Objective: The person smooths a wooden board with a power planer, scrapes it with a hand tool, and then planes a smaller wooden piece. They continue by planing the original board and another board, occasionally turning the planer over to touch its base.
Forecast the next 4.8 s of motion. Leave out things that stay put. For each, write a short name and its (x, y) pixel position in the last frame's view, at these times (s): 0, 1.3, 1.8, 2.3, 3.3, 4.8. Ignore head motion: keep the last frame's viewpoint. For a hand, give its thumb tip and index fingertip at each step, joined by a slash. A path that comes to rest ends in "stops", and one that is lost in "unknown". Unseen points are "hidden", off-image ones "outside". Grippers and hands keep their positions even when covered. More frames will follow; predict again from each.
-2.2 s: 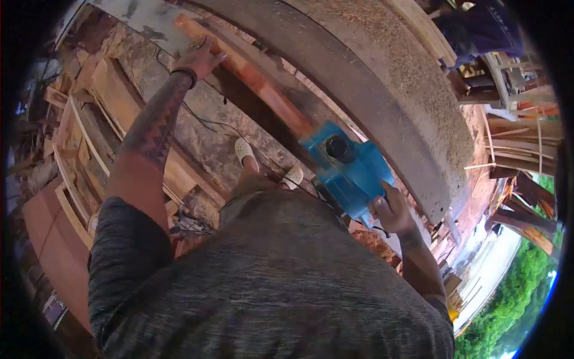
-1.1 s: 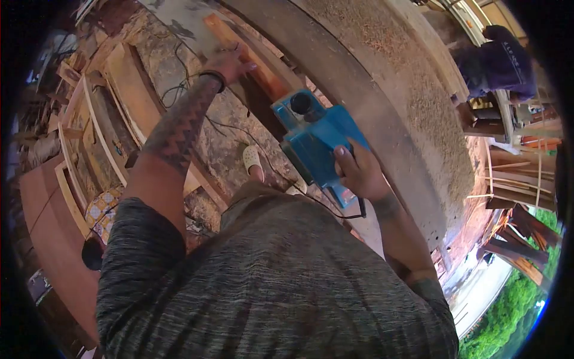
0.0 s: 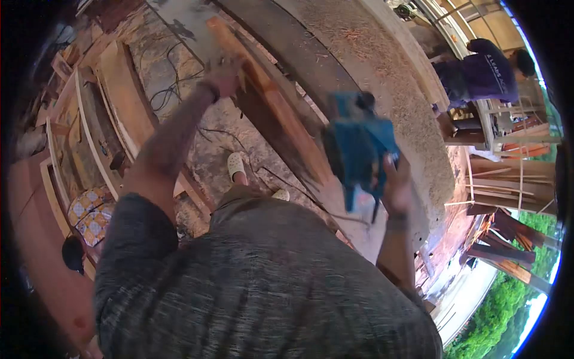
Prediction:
blue corded power planer: (361, 151) (386, 229) (379, 223) (391, 214) (364, 209) (348, 201)
short reddish wooden strip: (272, 97) (277, 99) (337, 64) (342, 60) stops
left hand: (236, 82)/(242, 59) (277, 110)/(291, 92) (345, 78)/(358, 71) (350, 105)/(352, 101) (329, 175)/(326, 173) (318, 176)/(321, 174)
right hand: (386, 151)/(381, 150) (411, 230)/(402, 232) (402, 224)/(390, 228) (381, 204)/(395, 214) (330, 192)/(357, 193) (343, 230)/(326, 220)

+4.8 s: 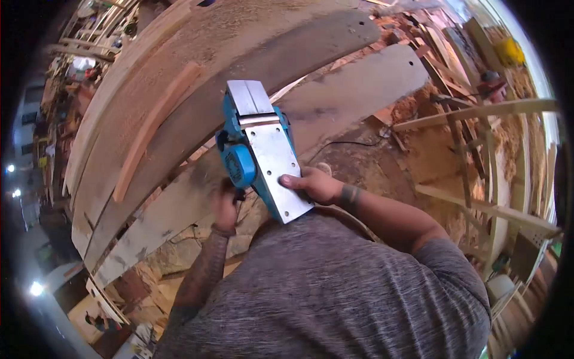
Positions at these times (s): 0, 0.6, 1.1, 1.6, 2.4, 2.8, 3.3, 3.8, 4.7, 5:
blue corded power planer: (262, 151) (222, 170) (219, 177) (215, 178) (217, 176) (221, 174) (217, 178) (214, 175) (211, 179) (210, 177)
left hand: (230, 186)/(235, 175) (254, 213)/(255, 203) (246, 221)/(246, 203) (243, 221)/(247, 202) (247, 225)/(246, 206) (249, 225)/(249, 208) (209, 225)/(213, 215) (186, 163)/(185, 151) (191, 165)/(184, 164) (192, 165)/(185, 161)
right hand: (282, 176)/(278, 183) (256, 211)/(268, 194) (232, 148)/(234, 133) (236, 159)/(227, 132) (222, 138)/(219, 120) (216, 136)/(216, 121) (207, 138)/(215, 129) (212, 147)/(218, 134) (210, 148)/(216, 138) (208, 149)/(212, 137)

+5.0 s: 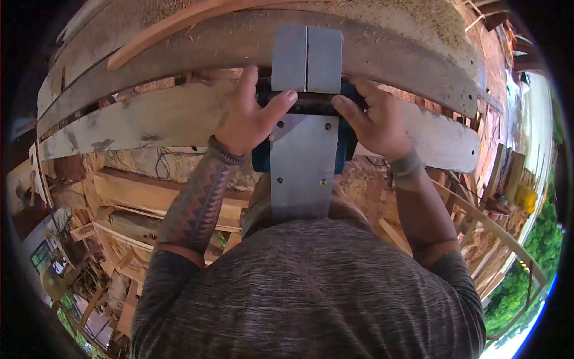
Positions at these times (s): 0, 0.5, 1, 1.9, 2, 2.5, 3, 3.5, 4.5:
blue corded power planer: (305, 127) (298, 129) (296, 126) (299, 124) (299, 124) (299, 123) (299, 124) (292, 121) (390, 91)
left hand: (293, 96)/(275, 80) (303, 95)/(273, 83) (298, 103)/(270, 74) (292, 94)/(270, 79) (293, 95)/(272, 79) (299, 99)/(272, 75) (298, 102)/(271, 77) (282, 134)/(275, 87) (353, 102)/(382, 77)
right hand: (337, 100)/(342, 88) (332, 101)/(337, 87) (331, 104)/(335, 85) (332, 99)/(337, 87) (333, 98)/(339, 86) (336, 92)/(341, 85) (334, 90)/(340, 83) (360, 116)/(330, 115) (461, 171)/(435, 112)

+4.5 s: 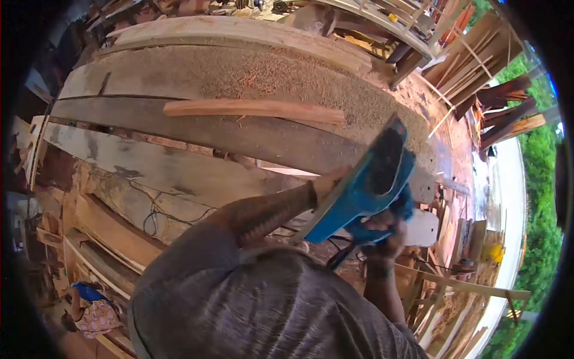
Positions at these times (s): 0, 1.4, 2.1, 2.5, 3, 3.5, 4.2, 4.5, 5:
blue corded power planer: (368, 190) (375, 216) (375, 216) (375, 216) (375, 216) (375, 217) (381, 222) (381, 222) (381, 228)
short reddish wooden strip: (254, 108) (403, 213) (420, 312) (421, 348) (448, 337) (462, 326) stops
left hand: (349, 195)/(365, 181) (374, 200)/(391, 175) (426, 324)/(432, 321) (427, 306)/(430, 301) (427, 284)/(424, 278) (387, 211)/(382, 196) (339, 239)/(333, 238) (283, 257)/(283, 256) (360, 296)/(348, 292)
right hand: (403, 218)/(391, 196) (426, 279)/(453, 274) (376, 345)/(380, 342) (410, 343)/(407, 343) (447, 331)/(445, 330) (452, 316)/(449, 317) (416, 292)/(417, 290) (409, 249)/(401, 245) (387, 219)/(383, 219)

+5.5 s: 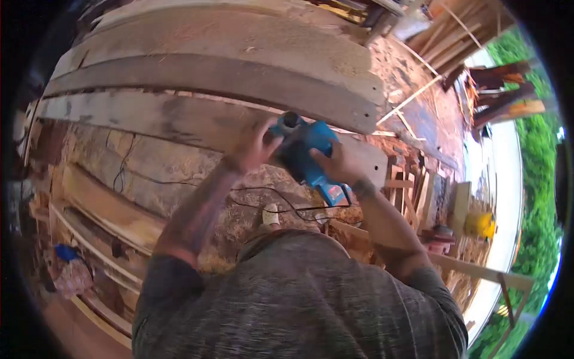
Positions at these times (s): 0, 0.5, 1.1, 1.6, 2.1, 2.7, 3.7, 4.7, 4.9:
blue corded power planer: (309, 154) (315, 156) (380, 210) (386, 224) (329, 211) (327, 209) (329, 207) (406, 187) (413, 187)
left hand: (279, 139)/(273, 125) (306, 115)/(300, 110) (327, 125)/(320, 119) (372, 124)/(361, 93) (366, 127)/(361, 94) (372, 128)/(363, 95) (373, 130)/(360, 100) (361, 124)/(359, 120) (287, 155)/(284, 160)
right hand: (312, 152)/(324, 141) (319, 156)/(323, 148) (382, 227)/(391, 213) (393, 212)/(392, 212) (332, 201)/(327, 203) (322, 203)/(324, 204) (327, 199)/(329, 200) (414, 191)/(414, 184) (424, 194)/(425, 185)

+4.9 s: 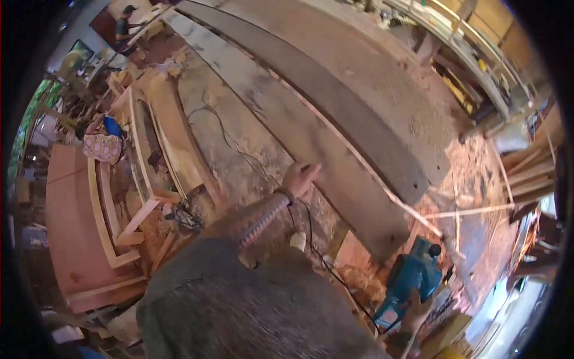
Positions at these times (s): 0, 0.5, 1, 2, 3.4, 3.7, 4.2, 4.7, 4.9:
blue corded power planer: (413, 280) (409, 171) (411, 152) (411, 152) (411, 152) (411, 152) (411, 152) (412, 165) (410, 158)
long pale board with dark stains: (265, 99) (265, 99) (265, 99) (232, 65) (268, 94) (260, 89) (267, 98) stops
left hand: (320, 171)/(316, 174) (307, 156)/(307, 162) (296, 148)/(289, 143) (279, 110)/(269, 124) (300, 147)/(304, 150) (298, 147)/(306, 148) (335, 241)/(335, 226) (280, 263)/(276, 262) (261, 272)/(258, 272)
right hand: (416, 291)/(425, 284) (424, 154)/(422, 159) (429, 164)/(436, 158) (403, 219)/(395, 220) (390, 221)/(383, 215) (379, 232)/(380, 221) (421, 200)/(421, 195) (412, 145)/(422, 126) (427, 128)/(438, 120)

